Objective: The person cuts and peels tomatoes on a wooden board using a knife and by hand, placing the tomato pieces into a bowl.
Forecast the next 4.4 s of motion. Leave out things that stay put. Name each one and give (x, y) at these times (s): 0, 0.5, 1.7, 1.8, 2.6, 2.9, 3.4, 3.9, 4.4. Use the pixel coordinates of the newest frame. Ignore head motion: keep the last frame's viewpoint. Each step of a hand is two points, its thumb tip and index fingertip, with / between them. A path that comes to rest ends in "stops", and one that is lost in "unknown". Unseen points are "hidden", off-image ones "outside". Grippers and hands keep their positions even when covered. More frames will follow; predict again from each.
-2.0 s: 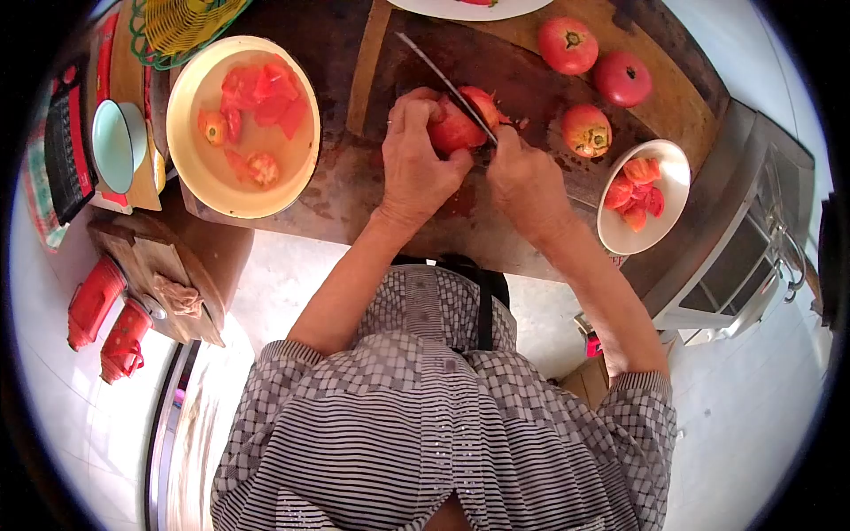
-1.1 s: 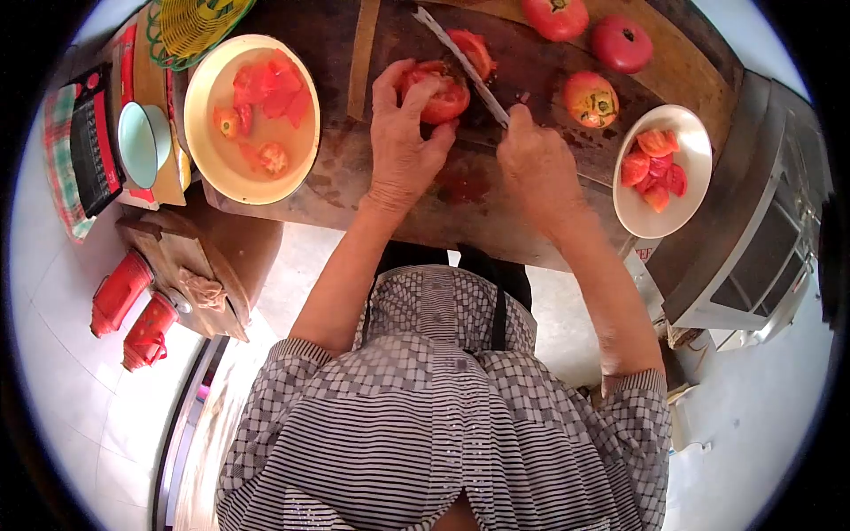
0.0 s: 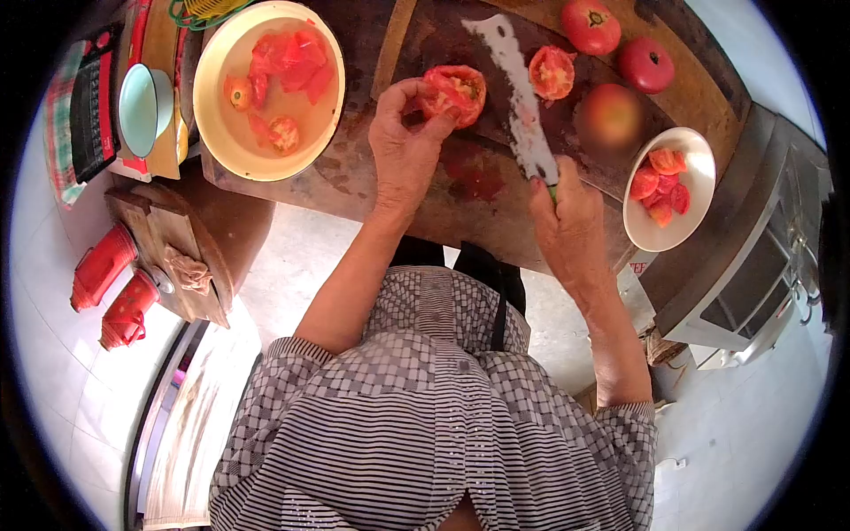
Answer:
cleaver with green handle: (518, 106) (495, 109) (495, 57) (511, 61) (470, 82) (464, 81) (444, 70) (480, 113) (492, 125)
peeled tomato: (453, 96) (480, 73) (492, 85) (489, 84) (479, 67) (475, 67) (449, 48) (457, 55) (455, 56)
left hand: (454, 114)/(430, 89) (464, 93)/(431, 64) (489, 101)/(471, 59) (488, 99)/(474, 59) (454, 95)/(448, 74) (451, 96)/(447, 75) (432, 77)/(425, 58) (434, 82)/(431, 69) (430, 76)/(422, 62)
right hand: (536, 186)/(546, 177) (536, 186)/(539, 164) (526, 121)/(531, 106) (534, 123)/(538, 111) (501, 150)/(515, 141) (498, 149)/(509, 141) (481, 133)/(488, 124) (510, 176)/(518, 166) (522, 185)/(532, 177)

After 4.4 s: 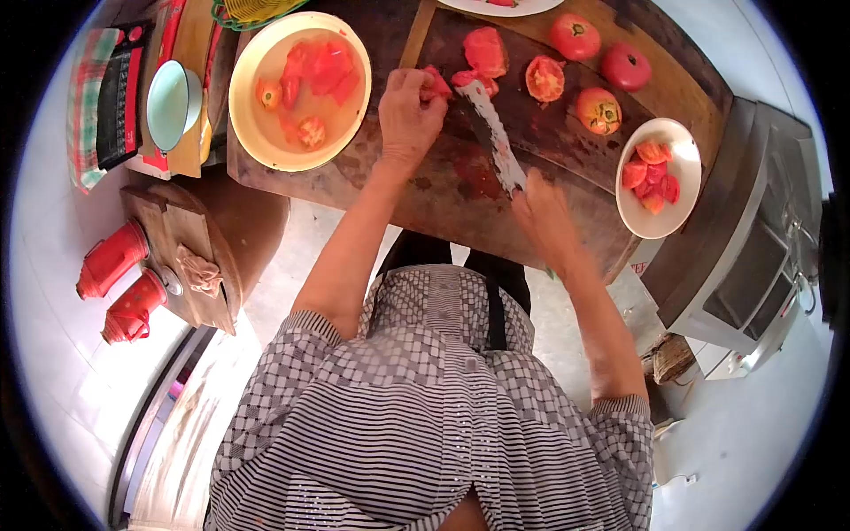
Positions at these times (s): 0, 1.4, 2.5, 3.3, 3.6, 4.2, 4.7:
cleaver with green handle: (493, 139) (524, 97) (505, 139) (670, 254) (690, 245) (668, 211) (682, 207)
peeled tomato: (460, 77) (514, 70) (532, 88) (675, 179) (671, 168) hidden hidden
cut tomato end: (545, 78) (545, 78) (545, 78) (545, 78) (545, 78) (556, 79) (304, 103)
left hand: (437, 95)/(430, 82) (499, 90)/(498, 63) (539, 99)/(555, 66) (667, 178)/(683, 155) (601, 143)/(632, 117) (557, 84)/(546, 64) (326, 94)/(306, 77)
right hand: (521, 194)/(530, 187) (539, 159)/(549, 155) (485, 160)/(479, 158) (656, 281)/(652, 279) (667, 282)/(664, 275) (646, 261)/(646, 253) (657, 255)/(655, 246)

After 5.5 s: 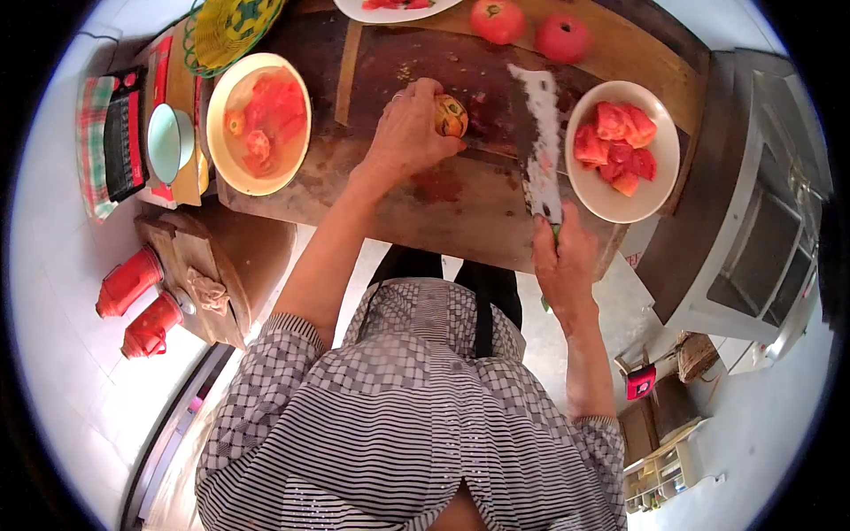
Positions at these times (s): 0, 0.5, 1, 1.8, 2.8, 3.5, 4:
cleaver with green handle: (538, 149) (499, 126) (500, 131) (489, 97) (481, 90) (479, 137) (475, 125)
tomato with yellowish top: (446, 115) (446, 98) (455, 96) (465, 96) (455, 102) (452, 109) (451, 108)
left hand: (454, 142)/(437, 85) (462, 126)/(436, 72) (471, 121)/(450, 72) (480, 118)/(457, 74) (474, 126)/(446, 84) (459, 132)/(435, 101) (461, 131)/(436, 103)
right hand: (537, 223)/(546, 208) (512, 190)/(520, 178) (525, 199)/(527, 184) (527, 165)/(534, 160) (504, 149)/(514, 141) (517, 206)/(520, 200) (521, 190)/(522, 183)

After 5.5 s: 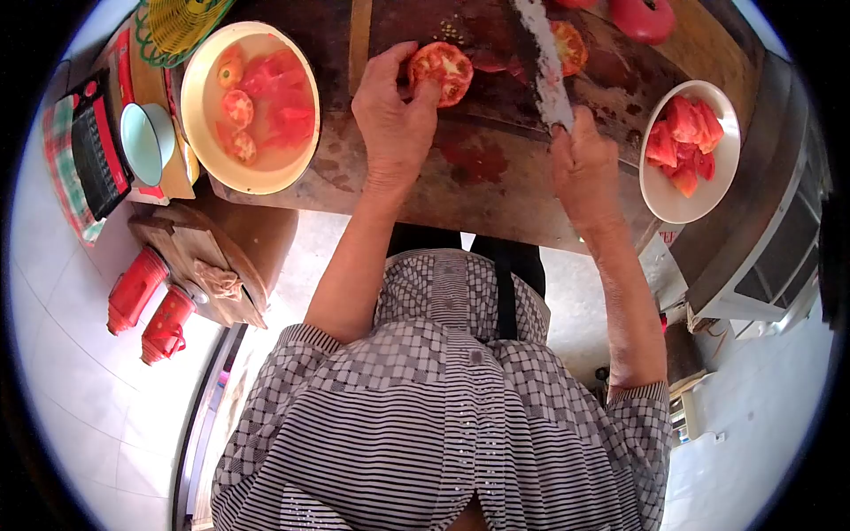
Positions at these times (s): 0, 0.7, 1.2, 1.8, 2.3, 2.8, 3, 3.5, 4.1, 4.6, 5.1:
cleaver with green handle: (545, 66) (534, 86) (572, 110) (611, 139) (563, 104) (604, 111) stops
tomato with yellowish top: (440, 74) (459, 65) (413, 54) (439, 45) (449, 42) (448, 50) (447, 53) (501, 65) (470, 93) (464, 94) (460, 92)
strip of tomato skin: hidden hidden hidden (444, 81) (433, 88) (433, 86) (425, 90) hidden hidden hidden hidden
left hand: (432, 79)/(412, 50) (473, 86)/(452, 31) (398, 62)/(400, 29) (448, 70)/(422, 36) (429, 72)/(433, 68) (437, 65)/(444, 63) (433, 63)/(440, 60) (292, 95)/(273, 80) (430, 65)/(435, 55) (435, 78)/(449, 46) (414, 92)/(417, 81)
right hand: (559, 134)/(566, 124) (553, 153)/(560, 144) (569, 175)/(567, 159) (589, 196)/(588, 191) (550, 151)/(549, 147) (489, 74)/(453, 25) (461, 65)/(432, 19) (480, 83)/(495, 32) (457, 121)/(460, 64) (456, 115)/(459, 64) (449, 115)/(439, 66)

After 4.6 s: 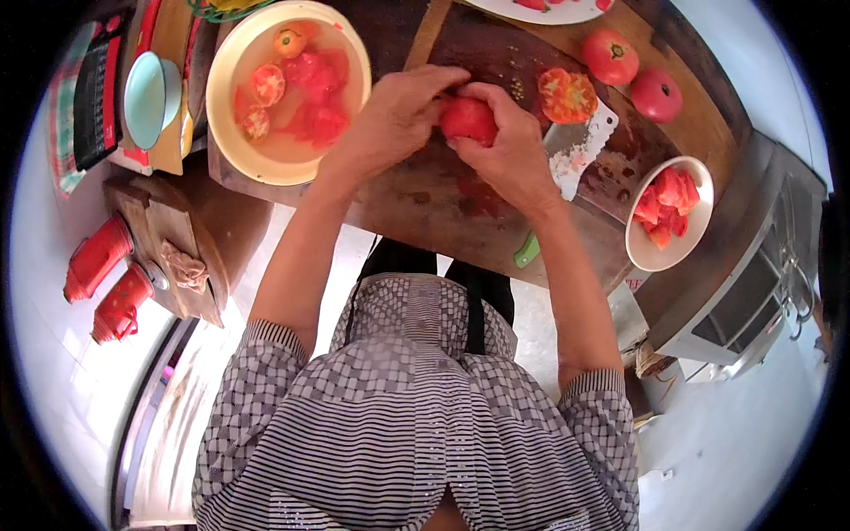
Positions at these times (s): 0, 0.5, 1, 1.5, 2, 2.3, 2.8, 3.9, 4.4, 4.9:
cleaver with green handle: (579, 149) (579, 149) (579, 149) (579, 149) (579, 149) (579, 149) (579, 149) (579, 149) (583, 163) (589, 168)
tomato with yellowish top: (467, 121) (464, 119) (474, 114) (498, 112) (498, 112) (498, 112) (498, 112) (498, 112) (512, 106) (509, 97)
yellowish tomato stem end: (567, 96) (567, 96) (567, 96) (558, 91) (565, 92) (528, 50) hidden (341, 90) stops
left hand: (448, 101)/(467, 77) (425, 111)/(429, 102) (380, 93)/(387, 79) (271, 103)/(266, 84) (264, 127)/(258, 111) (271, 130)/(270, 114) (273, 135)/(266, 106) (491, 127)/(480, 75) (508, 128)/(530, 86) (516, 120)/(510, 69)
right hand: (459, 137)/(470, 94) (452, 137)/(453, 92) (469, 133)/(473, 95) (551, 102)/(567, 73) (561, 97)/(566, 72) (515, 58)/(525, 32) (181, 212)/(169, 142) (580, 216)/(609, 191) (573, 211)/(571, 205) (573, 226)/(575, 217)

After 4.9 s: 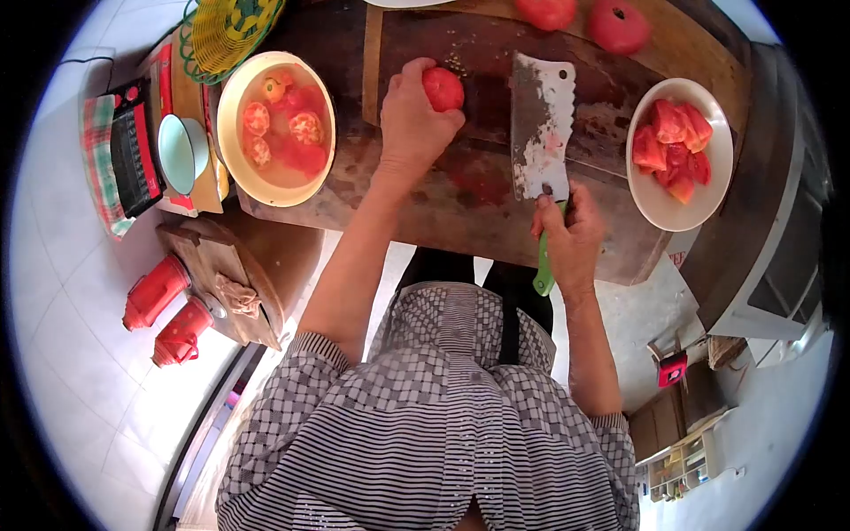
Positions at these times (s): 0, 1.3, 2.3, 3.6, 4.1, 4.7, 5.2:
cleaver with green handle: (542, 133) (517, 128) (505, 118) (463, 100) (522, 95) (548, 125) (643, 209)
tomato with yellowish top: (441, 90) (478, 97) (482, 110) (483, 96) (467, 97) (521, 76) (640, 157)
left hand: (454, 109)/(430, 64) (473, 113)/(463, 88) (479, 121)/(466, 98) (462, 110)/(452, 91) (454, 112)/(439, 84) (501, 103)/(536, 50) (618, 168)/(666, 122)
right hand: (543, 200)/(545, 190) (544, 205)/(551, 178) (533, 195)/(541, 192) (510, 168)/(517, 159) (518, 162)/(530, 160) (537, 172)/(533, 170) (602, 250)/(595, 244)

